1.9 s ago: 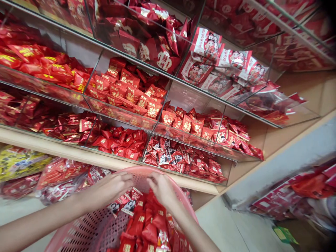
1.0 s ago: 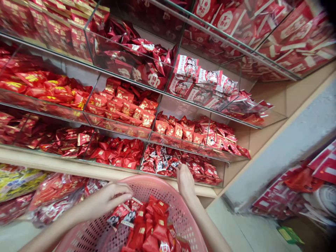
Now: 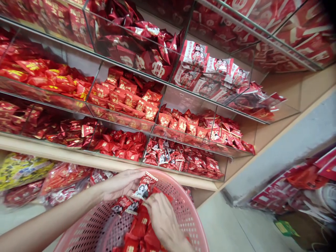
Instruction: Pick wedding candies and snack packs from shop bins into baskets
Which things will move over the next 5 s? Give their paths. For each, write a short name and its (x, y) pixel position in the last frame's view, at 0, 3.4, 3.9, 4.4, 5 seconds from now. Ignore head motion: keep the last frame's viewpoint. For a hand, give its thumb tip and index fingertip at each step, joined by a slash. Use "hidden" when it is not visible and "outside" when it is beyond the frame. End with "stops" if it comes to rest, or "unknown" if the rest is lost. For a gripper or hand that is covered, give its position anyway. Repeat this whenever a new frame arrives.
pink perforated plastic basket: hidden hidden hidden (127, 225) (121, 234)
red-and-white wedding couple candy packet: hidden hidden hidden (179, 162) (135, 191)

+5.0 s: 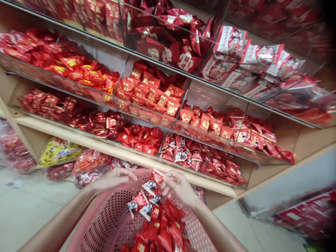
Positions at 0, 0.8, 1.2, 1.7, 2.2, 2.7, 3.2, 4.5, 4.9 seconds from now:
pink perforated plastic basket: (140, 220) (139, 221) (138, 223) (138, 225) (139, 226) (140, 227) (138, 228) (138, 221) (140, 219)
red-and-white wedding couple candy packet: (153, 183) (140, 182) (141, 181) (144, 180) (145, 207) (123, 217) stops
left hand: (133, 181)/(137, 182) (136, 186)/(134, 191) (136, 185)/(132, 191) (135, 186)/(137, 187) (135, 185)/(138, 183) stops
right hand: (163, 176)/(164, 181) (143, 170)/(142, 174) (146, 167)/(145, 172) (153, 175)/(154, 177) (148, 197)/(153, 201) (134, 204)/(133, 206) (160, 188)/(158, 188) (158, 173)/(158, 175) (176, 151)/(184, 146)

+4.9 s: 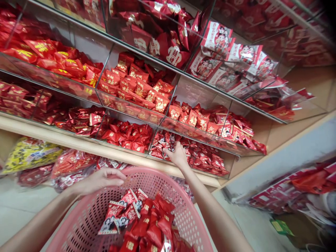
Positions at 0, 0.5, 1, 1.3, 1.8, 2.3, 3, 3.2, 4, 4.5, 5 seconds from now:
red-and-white wedding couple candy packet: hidden hidden (154, 158) (130, 172) (129, 177) (129, 186) (129, 192) (130, 190) (129, 186) (131, 198) (122, 202)
left hand: (123, 183)/(126, 181) (123, 182)/(126, 181) (125, 179)/(128, 182) (124, 181)/(123, 187) (123, 186)/(122, 190) (119, 184)/(126, 181) (124, 188)/(116, 193) (124, 189)/(117, 194) (123, 186)/(119, 192) (123, 186)/(125, 185) (123, 186)/(125, 187)
right hand: (166, 148)/(174, 143) (169, 132)/(168, 134) (161, 155)/(161, 158) (137, 170)/(138, 170) (142, 171)/(140, 179) (130, 189)/(134, 180) (136, 179)/(136, 186) (137, 177)/(136, 185) (138, 180)/(140, 181) (138, 186)/(143, 190) (127, 190)/(128, 196)

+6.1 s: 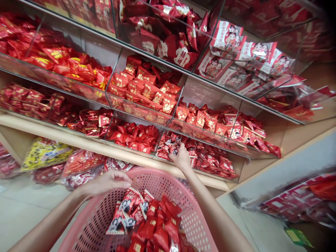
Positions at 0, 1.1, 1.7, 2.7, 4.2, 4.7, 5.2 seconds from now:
pink perforated plastic basket: (138, 219) (139, 221) (138, 223) (138, 223) (141, 212) (138, 220) (136, 224)
red-and-white wedding couple candy packet: (174, 149) (146, 174) (136, 179) (144, 197) (147, 197) (147, 197) hidden
red-and-white wedding couple candy packet: hidden hidden hidden hidden (186, 151) (182, 151) (146, 198)
left hand: (131, 187)/(132, 187) (132, 185)/(134, 186) (131, 186)/(126, 192) (131, 187)/(132, 188) stops
right hand: (172, 154)/(179, 142) (146, 170)/(152, 166) (144, 169)/(143, 174) (146, 183)/(151, 185) (188, 150)/(186, 152) (188, 151)/(186, 155) (155, 186)/(156, 193)

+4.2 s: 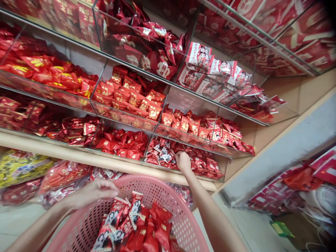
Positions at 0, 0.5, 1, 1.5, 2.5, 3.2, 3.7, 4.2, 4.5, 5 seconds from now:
pink perforated plastic basket: (129, 223) (126, 231) (123, 236) (123, 233) (129, 219) (121, 225) (127, 223) (127, 226) (126, 230) (126, 231)
red-and-white wedding couple candy packet: (175, 155) (170, 156) (135, 207) (131, 202) (131, 202) (132, 203) hidden hidden hidden hidden
red-and-white wedding couple candy packet: hidden hidden hidden hidden (163, 146) (145, 174) (125, 190) (125, 196) (124, 197) (125, 199)
left hand: (118, 193)/(118, 198) (118, 195)/(119, 198) (118, 196)/(119, 197) (118, 195)/(120, 197) (118, 194)/(120, 196) (118, 195)/(121, 195) (117, 194)/(109, 202) (117, 196)/(105, 205) (117, 197)/(111, 205) (118, 197)/(115, 203)
right hand: (177, 155)/(175, 157) (176, 156)/(174, 160) (144, 194)/(146, 200) (139, 190)/(137, 196) (167, 150)/(163, 150) (153, 173)/(154, 178) (131, 192)/(132, 197) (132, 198)/(135, 204) (135, 193)/(137, 195) (124, 194)/(126, 192)

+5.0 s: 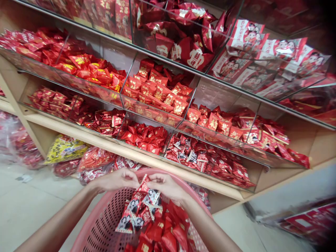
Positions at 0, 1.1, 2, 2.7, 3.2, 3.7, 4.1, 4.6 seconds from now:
pink perforated plastic basket: (147, 219) (148, 219) (148, 215) (146, 209) (148, 206) (148, 209) (148, 216) (148, 218)
red-and-white wedding couple candy packet: (146, 189) (142, 195) (140, 195) (141, 195) (141, 194) (141, 195) hidden hidden
red-and-white wedding couple candy packet: hidden hidden hidden hidden (183, 149) (187, 157) (148, 183) (147, 182)
left hand: (140, 186)/(137, 191) (140, 185)/(139, 188) (140, 185)/(138, 188) (139, 183)/(139, 187) (140, 184)/(139, 187) (140, 183)/(138, 188) (139, 178)/(136, 189) (139, 186)/(135, 187)
right hand: (146, 185)/(147, 183) (144, 187)/(147, 188) (184, 155)/(184, 157) (177, 142)/(179, 148) (184, 144)/(183, 149) (186, 149)/(186, 153) (151, 187)/(152, 184) (147, 187)/(153, 176)

